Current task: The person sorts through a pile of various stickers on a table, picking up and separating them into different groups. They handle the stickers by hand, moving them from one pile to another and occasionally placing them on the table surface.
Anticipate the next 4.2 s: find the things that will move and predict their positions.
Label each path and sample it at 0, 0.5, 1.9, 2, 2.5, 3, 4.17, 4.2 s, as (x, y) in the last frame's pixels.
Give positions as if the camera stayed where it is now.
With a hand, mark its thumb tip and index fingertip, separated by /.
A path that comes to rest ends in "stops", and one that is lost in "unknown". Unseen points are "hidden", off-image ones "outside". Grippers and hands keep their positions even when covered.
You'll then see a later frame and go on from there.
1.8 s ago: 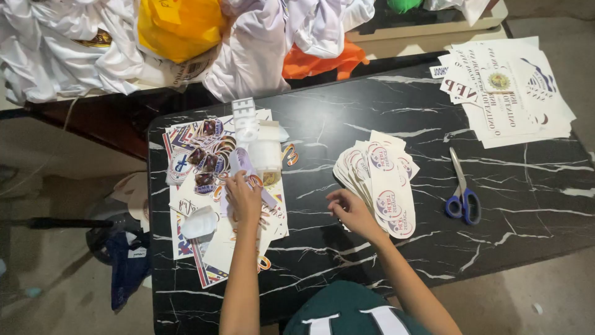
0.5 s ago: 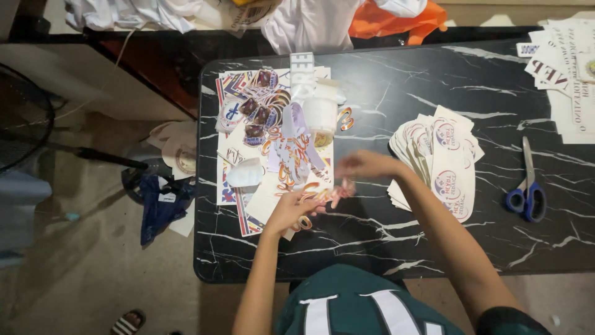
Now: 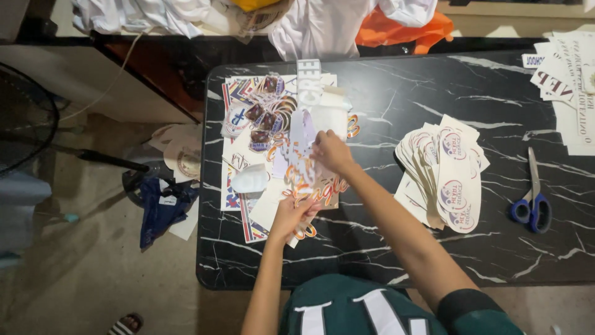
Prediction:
stack of orange Eagle script stickers: (314, 193) (318, 177) (313, 199) (310, 198) (315, 188) (330, 173) (322, 188) (320, 188)
left hand: (311, 199)/(315, 200) (317, 179)/(323, 181) (305, 212)/(312, 198) (302, 212)/(309, 197) (303, 200)/(309, 186) (314, 178)/(322, 165) (311, 203)/(319, 183) (309, 204)/(316, 184)
right hand: (311, 156)/(318, 142) (376, 140)/(376, 139) (318, 141)/(326, 130) (307, 144)/(323, 134) (332, 137)/(336, 135) (390, 107)/(389, 103) (323, 158)/(314, 142) (321, 161)/(310, 145)

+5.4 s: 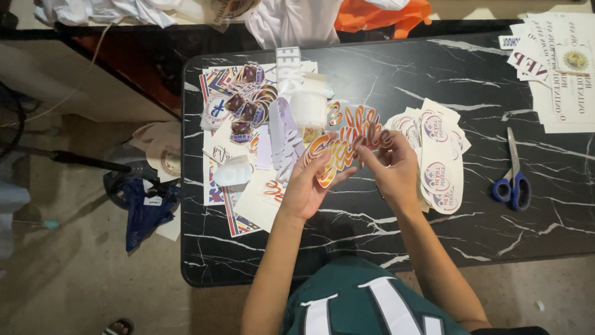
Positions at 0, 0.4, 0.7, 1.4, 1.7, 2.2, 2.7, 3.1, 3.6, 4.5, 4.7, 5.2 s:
stack of orange Eagle script stickers: (342, 149) (332, 146) (301, 157) (306, 148) (333, 150) (344, 179) (341, 180) (334, 169) (328, 162) (331, 160) (330, 162) (335, 159)
left hand: (326, 159)/(335, 136) (316, 150)/(323, 145) (291, 167)/(293, 153) (292, 158)/(296, 142) (310, 153)/(320, 143) (324, 184)/(330, 164) (319, 180)/(323, 166) (311, 172)/(316, 161) (297, 168)/(309, 159) (307, 169)/(313, 152) (310, 173)/(316, 153) (313, 180)/(319, 151)
right hand: (364, 151)/(372, 144) (354, 150)/(374, 122) (347, 107)/(353, 97) (399, 86)/(404, 81) (368, 133)/(354, 124) (319, 173)/(319, 163) (330, 150)/(328, 151) (358, 148)/(355, 134) (373, 137)/(372, 125) (367, 160)/(366, 152) (370, 156)/(369, 148) (364, 151)/(366, 139)

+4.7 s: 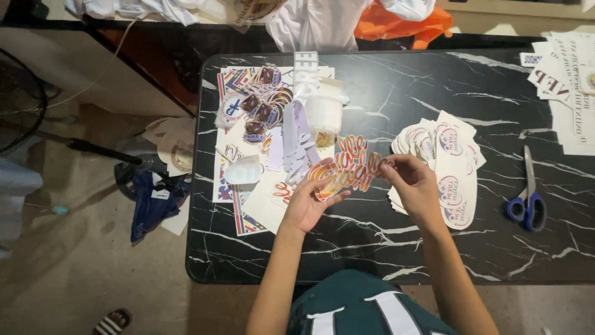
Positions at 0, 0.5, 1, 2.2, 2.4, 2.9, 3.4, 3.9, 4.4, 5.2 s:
stack of orange Eagle script stickers: (344, 171) (349, 169) (349, 169) (342, 192) (336, 184) (299, 160) (296, 156) (307, 159) (329, 159) (325, 164)
left hand: (322, 181)/(330, 161) (326, 189)/(333, 160) (330, 192)/(338, 162) (336, 191)/(345, 179) (328, 185)/(337, 173) (283, 168)/(290, 154) (277, 164)/(286, 153) (290, 161)/(299, 151) (297, 156)/(323, 152) (308, 171)/(320, 154)
right hand: (385, 168)/(384, 160) (380, 163)/(382, 151) (376, 152)/(386, 133) (367, 152)/(363, 162) (365, 144)/(356, 148) (289, 206)/(291, 199) (293, 206)/(296, 196) (348, 167)/(348, 154) (339, 164)/(343, 152) (339, 151)/(334, 140)

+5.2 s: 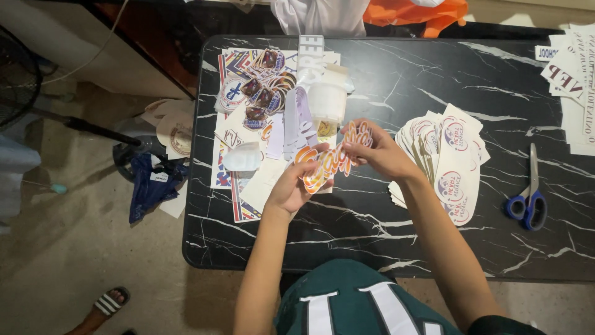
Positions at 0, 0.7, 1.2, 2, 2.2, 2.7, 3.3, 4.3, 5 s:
stack of orange Eagle script stickers: (333, 157) (289, 140) (302, 150) (318, 167) (327, 168) (320, 177) (313, 194) (313, 194) (319, 181)
left hand: (315, 164)/(328, 147) (272, 140)/(279, 137) (281, 147)/(292, 143) (307, 156)/(321, 151) (311, 160)/(326, 155) (314, 175)/(321, 165) (312, 188)/(315, 179) (310, 188)/(314, 182) (316, 176)/(321, 167)
right hand: (348, 145)/(343, 132) (305, 174)/(294, 163) (337, 157)/(332, 150) (325, 154)/(326, 130) (348, 135)/(351, 113) (337, 152)/(336, 148) (274, 143)/(272, 130) (274, 135)/(270, 127) (314, 140)/(310, 127)

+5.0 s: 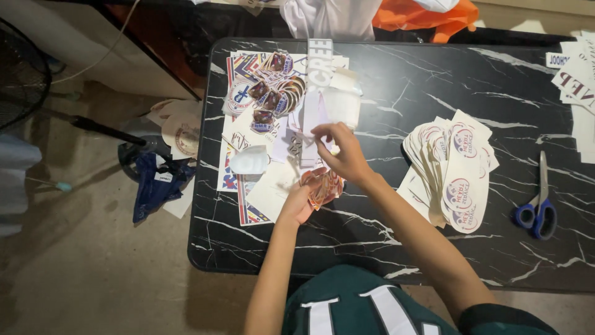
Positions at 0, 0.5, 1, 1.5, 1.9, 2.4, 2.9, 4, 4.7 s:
stack of orange Eagle script stickers: (322, 185) (312, 176) (312, 178) (314, 157) (328, 152) (325, 156) (333, 161) (346, 167) (354, 160)
left hand: (320, 180)/(324, 171) (306, 175)/(310, 160) (305, 176)/(309, 161) (304, 164)/(306, 148) (304, 158)/(317, 146) (312, 161)/(319, 147) (320, 163)/(332, 152) (340, 163)/(348, 153) (335, 156)/(341, 149)
right hand: (319, 145)/(315, 132) (321, 152)/(326, 142) (318, 156)/(321, 158) (341, 155)/(340, 148) (329, 168)/(331, 163) (319, 172)/(333, 168) (359, 133)/(348, 118) (377, 130)/(374, 137) (392, 143)/(381, 121)

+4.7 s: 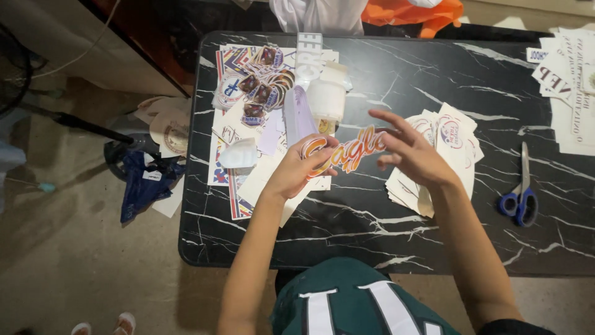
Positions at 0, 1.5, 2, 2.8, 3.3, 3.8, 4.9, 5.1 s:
stack of orange Eagle script stickers: (346, 153) (398, 72) (373, 68) (367, 82) (378, 75) stops
left hand: (328, 150)/(333, 143) (326, 130)/(320, 119) (343, 140)/(343, 134) (341, 140)/(340, 133) (302, 143)/(302, 135) (282, 140)/(254, 129) (275, 133)/(261, 123) (255, 121)/(251, 109)
right hand: (384, 136)/(373, 115) (422, 70)/(419, 69) (395, 70)/(391, 67) (386, 81)/(392, 76) (398, 72)/(409, 66) (344, 144)/(349, 132) (324, 186)/(326, 180) (321, 189)/(322, 184)

